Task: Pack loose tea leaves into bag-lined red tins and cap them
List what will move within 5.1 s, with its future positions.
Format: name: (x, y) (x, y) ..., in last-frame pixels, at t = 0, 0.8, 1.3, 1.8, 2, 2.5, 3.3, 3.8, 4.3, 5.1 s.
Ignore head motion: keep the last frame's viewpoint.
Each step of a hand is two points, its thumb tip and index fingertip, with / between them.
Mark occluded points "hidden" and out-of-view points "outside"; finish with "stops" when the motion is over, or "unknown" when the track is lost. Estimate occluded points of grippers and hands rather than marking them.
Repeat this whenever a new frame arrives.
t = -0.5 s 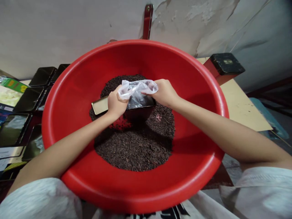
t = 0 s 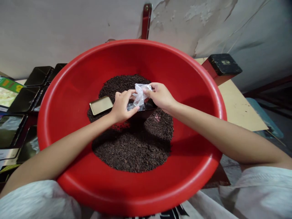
red tea tin: (141, 114) (141, 114) (140, 111) (134, 114) (134, 114) (133, 114) (137, 114) (141, 111) stops
clear plastic liner bag: (139, 96) (137, 105) (133, 98) (132, 102) (130, 103) (129, 104) (138, 106) (138, 106) (138, 106) hidden
black tin lid with gold emblem: (101, 105) (101, 105) (101, 105) (101, 105) (104, 105) (105, 99) (128, 86) (138, 91) (143, 90) (138, 98)
left hand: (139, 105)/(137, 95) (142, 111)/(138, 99) (138, 115)/(140, 99) (105, 95)/(108, 92) (104, 115)/(102, 109) (107, 106)/(108, 101) (125, 90)/(130, 89) (137, 112)/(135, 112) (133, 118)/(135, 120) (135, 118)/(130, 102)
right hand: (139, 89)/(142, 92) (140, 99)/(140, 103) (134, 107)/(131, 98) (132, 116)/(129, 94) (132, 116)/(130, 96) (130, 118)/(129, 95) (138, 86)/(141, 70) (149, 84)/(142, 78) (152, 75)/(147, 74) (149, 84)/(142, 86)

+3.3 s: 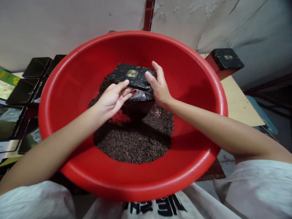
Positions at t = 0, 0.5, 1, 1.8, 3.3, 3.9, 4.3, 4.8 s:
black tin lid with gold emblem: (132, 75) (140, 82) (145, 82) (141, 89) (139, 91) (135, 90) stops
left hand: (127, 81)/(132, 81) (138, 105)/(136, 105) (134, 111)/(136, 113) (136, 112)/(132, 95) (141, 111)/(143, 94) (131, 112)/(125, 96) (131, 112)/(125, 96) (133, 108)/(126, 91)
right hand: (140, 78)/(143, 62) (151, 77)/(143, 71) (154, 68)/(149, 67) (151, 78)/(144, 79) (147, 75)/(147, 77) (137, 109)/(135, 97) (138, 107)/(134, 97) (138, 104)/(135, 94)

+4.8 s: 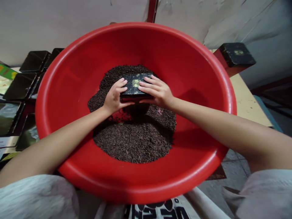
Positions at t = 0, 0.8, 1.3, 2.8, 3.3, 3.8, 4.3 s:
red tea tin: (137, 101) (143, 100) (143, 101) (145, 103) (145, 106) outside (264, 103)
black tin lid with gold emblem: (136, 85) (144, 84) (144, 86) (142, 91) (149, 96) hidden outside
left hand: (134, 106)/(127, 88) (141, 106)/(130, 83) (141, 107)/(135, 84) (142, 110)/(142, 80) (136, 112)/(143, 80) unknown
right hand: (139, 101)/(137, 90) (130, 103)/(123, 91) (129, 105)/(123, 96) (141, 73)/(142, 83) (150, 115)/(150, 82) unknown

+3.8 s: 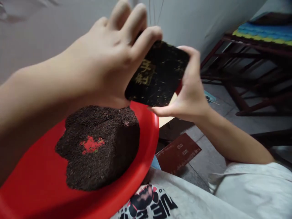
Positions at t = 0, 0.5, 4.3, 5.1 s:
red tea tin: (155, 82) (173, 97) (154, 77) (154, 77)
black tin lid with gold emblem: (153, 72) (181, 90) (154, 66) (154, 66)
left hand: (140, 92)/(153, 41) (163, 89)/(185, 79) (153, 83)/(152, 85) (91, 120)/(82, 111)
right hand: (146, 105)/(167, 52) (170, 100)/(189, 86) unknown

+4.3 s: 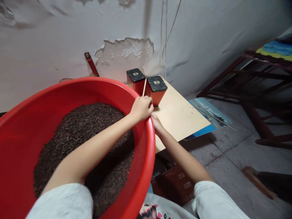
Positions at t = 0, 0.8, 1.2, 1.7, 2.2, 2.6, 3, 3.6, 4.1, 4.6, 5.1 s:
red tea tin: (156, 95) (156, 95) (155, 92) (154, 92) (165, 92) (173, 91) stops
black tin lid with gold emblem: (156, 83) (156, 83) (159, 86) (159, 82) (168, 81) (175, 80) stops
red tea tin with black lid: (136, 81) (136, 81) (136, 81) (136, 81) (136, 81) (135, 78) (137, 79) (151, 90) (155, 91) (155, 90) (153, 93)
left hand: (151, 104)/(151, 104) (79, 135)/(73, 123) (80, 134)/(79, 124) (80, 134)/(79, 125) (79, 133)/(76, 125) (79, 134)/(76, 125) (78, 134)/(76, 126) (78, 132)/(76, 125) (78, 133)/(76, 125) (92, 126)/(89, 123) (119, 120)/(117, 121)

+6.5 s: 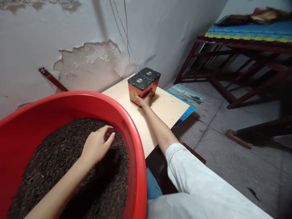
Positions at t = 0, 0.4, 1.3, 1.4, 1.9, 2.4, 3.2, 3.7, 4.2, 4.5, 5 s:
red tea tin: (153, 83) (154, 81) (156, 78) (156, 78) (155, 81) stops
black tin lid with gold emblem: (150, 74) (151, 71) (153, 68) (153, 68) (151, 72) stops
red tea tin with black lid: (139, 89) (141, 86) (143, 82) (144, 82) (144, 85) stops
open red tea tin: hidden hidden hidden hidden hidden hidden hidden hidden hidden outside (7, 175)
left hand: (114, 132)/(114, 130) (107, 140)/(106, 138) (85, 165)/(87, 162) (81, 168)/(83, 164) (83, 176)/(85, 175) outside unknown
right hand: (136, 97)/(152, 90) (137, 94)/(153, 86) (141, 90)/(155, 83) (140, 90)/(155, 83) (137, 95)/(138, 90) outside/(75, 205) (55, 185)/(56, 165) (59, 178)/(64, 162) outside (51, 155)/(39, 134) (65, 154)/(61, 130)

